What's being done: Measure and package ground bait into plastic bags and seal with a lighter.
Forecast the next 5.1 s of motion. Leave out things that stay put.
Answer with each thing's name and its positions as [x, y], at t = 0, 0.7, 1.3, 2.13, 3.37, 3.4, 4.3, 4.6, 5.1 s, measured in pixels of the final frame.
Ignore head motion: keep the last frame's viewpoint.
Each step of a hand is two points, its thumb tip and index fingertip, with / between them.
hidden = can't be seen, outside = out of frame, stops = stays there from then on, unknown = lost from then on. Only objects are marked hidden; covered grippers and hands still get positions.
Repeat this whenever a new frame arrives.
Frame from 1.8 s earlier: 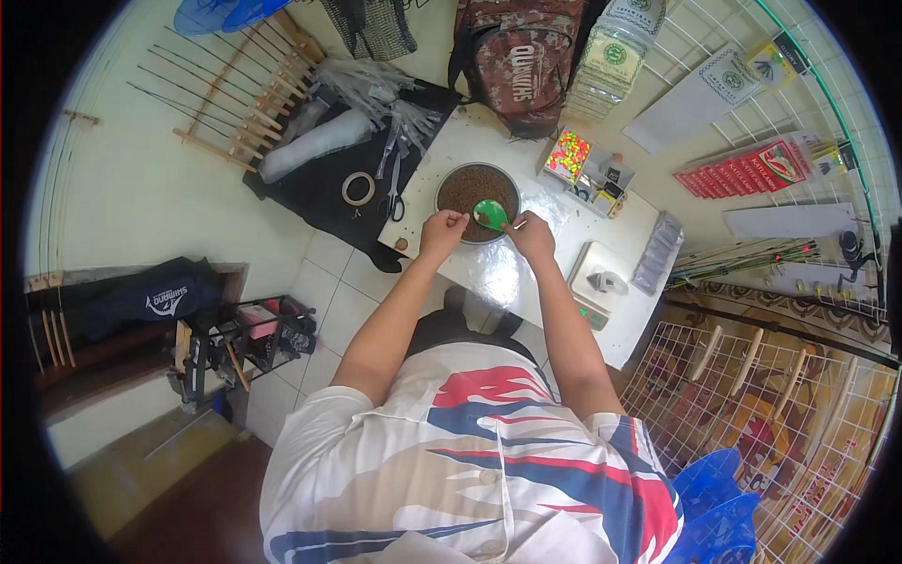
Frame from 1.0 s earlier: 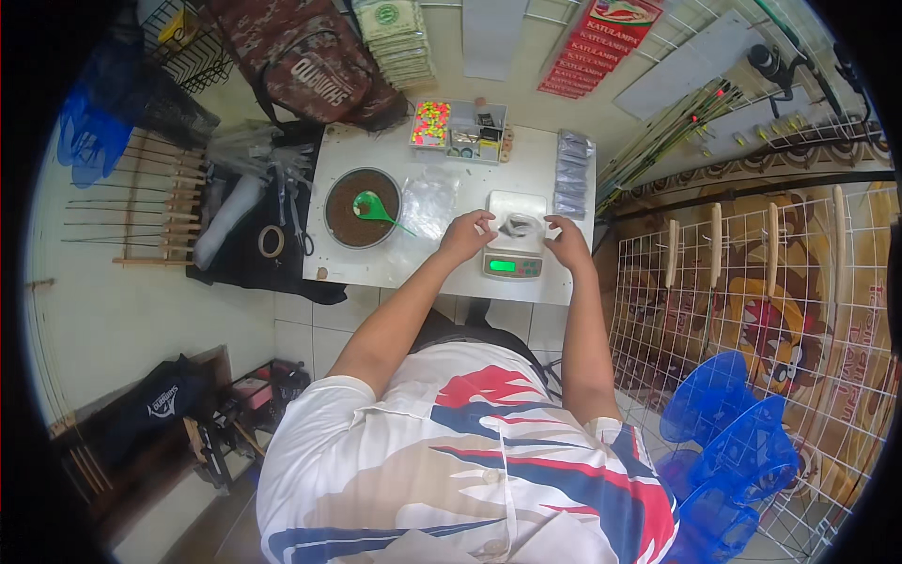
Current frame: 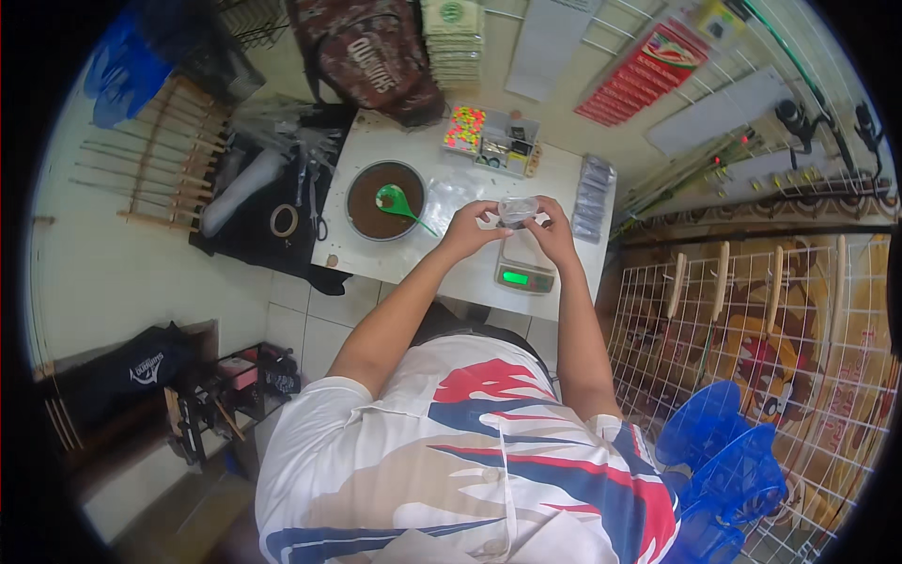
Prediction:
clear plastic bag of ground bait: [516, 213] [420, 190] [412, 197] stops
left hand: [508, 234]/[500, 211] [381, 208]/[377, 201] [377, 208]/[375, 201] [381, 206]/[381, 200] [382, 208]/[382, 200] [382, 208]/[382, 200] [382, 212]/[380, 205] [382, 213]/[381, 205] [401, 211]/[402, 203]
right hand: [523, 222]/[529, 204] [440, 185]/[441, 182] [426, 191]/[435, 189] [424, 197]/[432, 196] [425, 199]/[433, 195] [426, 199]/[434, 195] [425, 201]/[434, 197] [426, 201]/[434, 197] [436, 206]/[432, 197]

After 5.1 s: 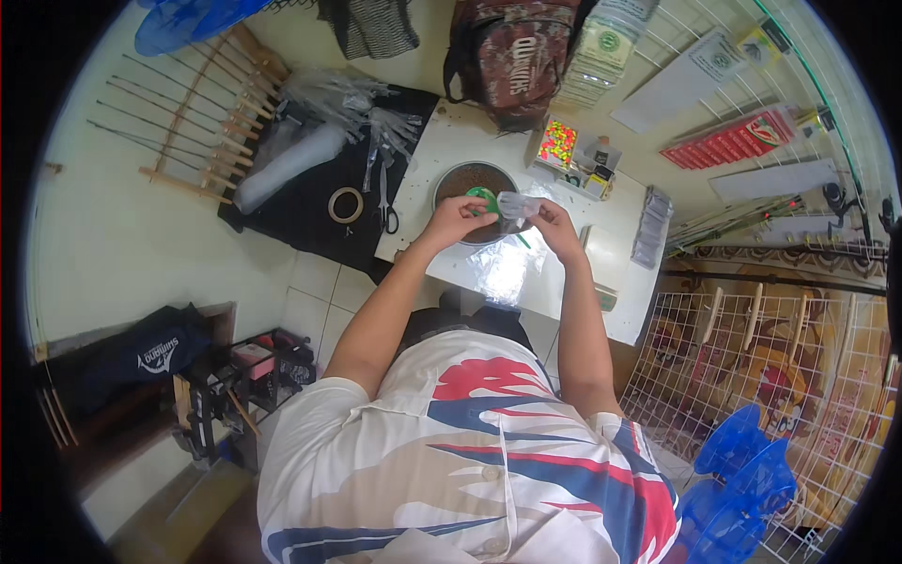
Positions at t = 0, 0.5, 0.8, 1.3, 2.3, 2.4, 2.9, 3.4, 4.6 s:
clear plastic bag of ground bait: [516, 210] [576, 234] [607, 250] [604, 262] [603, 268] [601, 269] [601, 260] [579, 258] [571, 267]
left hand: [492, 217]/[490, 207] [567, 226]/[565, 217] [600, 249]/[596, 238] [598, 257]/[584, 246] [598, 251]/[587, 248] [596, 253]/[589, 251] [594, 250]/[592, 241] [575, 263]/[570, 241] [566, 268]/[568, 256]
right hand: [526, 217]/[522, 207] [578, 245]/[579, 227] [609, 258]/[611, 249] [607, 277]/[614, 256] [627, 268]/[620, 261] [623, 262]/[611, 259] [618, 256]/[603, 247] [598, 262]/[591, 264] [582, 270]/[586, 268]

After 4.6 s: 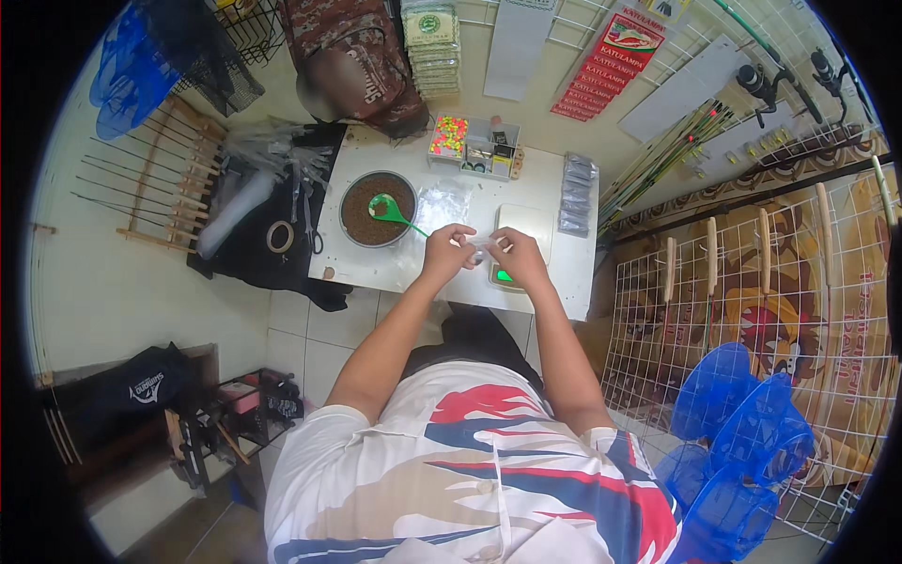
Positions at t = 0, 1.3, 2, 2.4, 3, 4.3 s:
clear plastic bag of ground bait: [481, 248] [479, 253] [479, 249] [483, 243] [481, 240] [482, 218]
left hand: [474, 250]/[475, 239] [466, 241]/[467, 223] [468, 247]/[457, 248] [473, 247]/[466, 248] [469, 236]/[460, 238] [460, 228]/[463, 222]
right hand: [491, 249]/[498, 247] [484, 247]/[495, 244] [494, 248]/[497, 245] [493, 248]/[501, 249] [493, 245]/[513, 247] [528, 203]/[526, 201]

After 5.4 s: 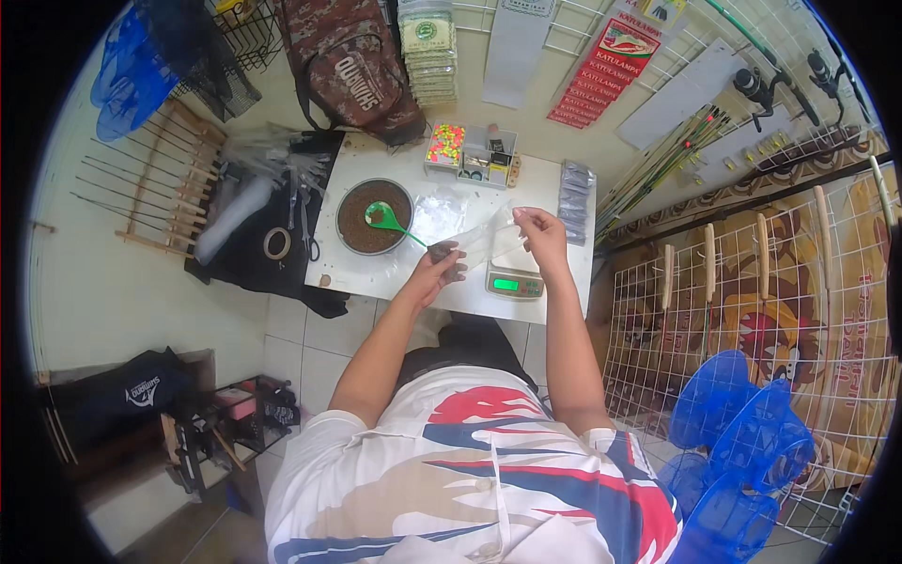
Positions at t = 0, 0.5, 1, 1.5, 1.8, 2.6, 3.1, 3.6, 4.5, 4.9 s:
clear plastic bag of ground bait: [469, 241] [472, 251] [486, 258] [479, 243] [480, 240] [480, 237] [488, 241] [486, 243] [486, 240] [485, 253]
left hand: [454, 253]/[455, 245] [449, 248]/[457, 246] [473, 275]/[472, 262] [471, 249]/[479, 246] [471, 244]/[474, 237] [470, 239]/[459, 223] [480, 256]/[481, 233] [476, 255]/[478, 227] [481, 247]/[473, 235] [471, 237]/[477, 239]
right hand: [516, 212]/[516, 214] [520, 210]/[518, 219] [505, 217]/[503, 223] [497, 245]/[495, 237] [491, 253]/[493, 249] [495, 250]/[507, 227] [493, 254]/[508, 227] [496, 260]/[499, 234] [499, 247]/[498, 232] [500, 255]/[498, 237]

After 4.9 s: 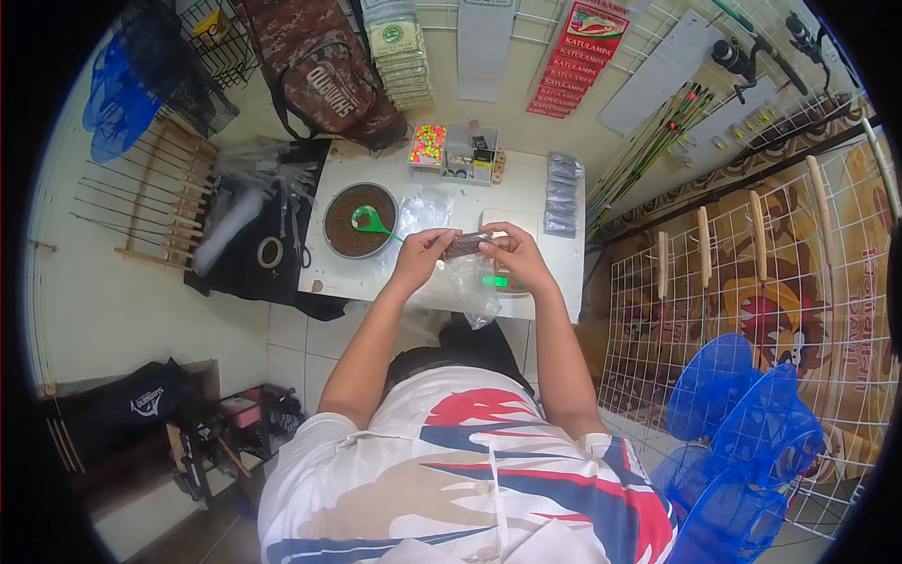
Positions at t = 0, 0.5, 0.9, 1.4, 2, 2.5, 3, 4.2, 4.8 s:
clear plastic bag of ground bait: [468, 250] [471, 249] [466, 261] [469, 278] [476, 266] [477, 270] [475, 257] [497, 229] [516, 228]
left hand: [453, 235]/[460, 237] [466, 253]/[463, 230] [463, 264]/[462, 248] [462, 280]/[462, 258] [457, 266]/[461, 251] [459, 259]/[466, 258] [466, 258]/[459, 242] [463, 256]/[474, 259] [487, 277]/[491, 281]
right hand: [482, 251]/[481, 233] [487, 253]/[489, 236] [476, 270]/[474, 248] [480, 284]/[479, 262] [495, 270]/[488, 248] [501, 269]/[486, 259] [498, 259]/[486, 245] [510, 236]/[515, 229] [529, 235]/[533, 231]

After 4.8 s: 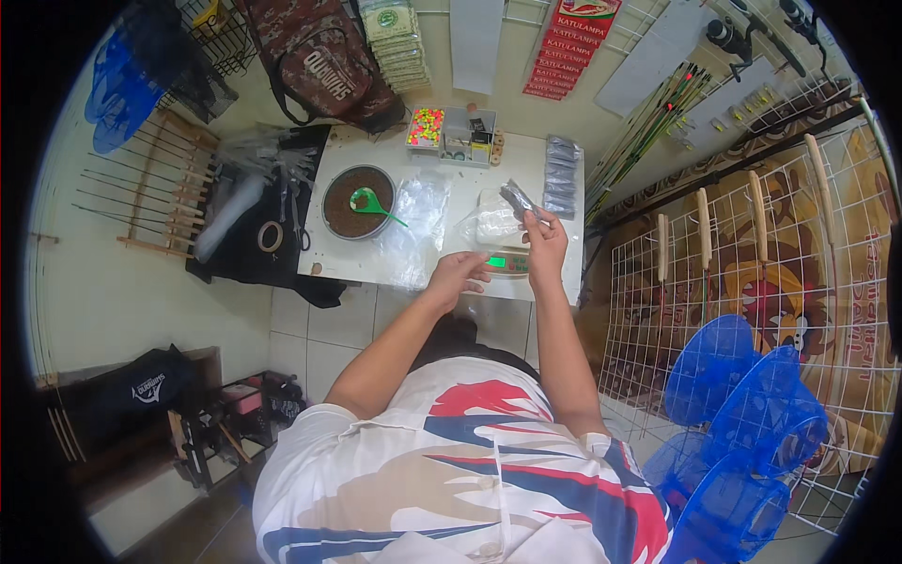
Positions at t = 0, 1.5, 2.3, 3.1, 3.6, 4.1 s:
clear plastic bag of ground bait: [513, 207] [502, 213] [472, 238] [473, 253] [468, 248] [465, 247]
left hand: [484, 256]/[488, 261] [456, 233]/[464, 231] [467, 243]/[466, 224] [467, 257]/[471, 239] [466, 253]/[460, 232] [463, 257]/[463, 239]
right hand: [526, 214]/[530, 211] [523, 216]/[528, 210] [487, 239]/[487, 226] [495, 257]/[486, 245] [491, 261]/[482, 232] [484, 256]/[482, 238]

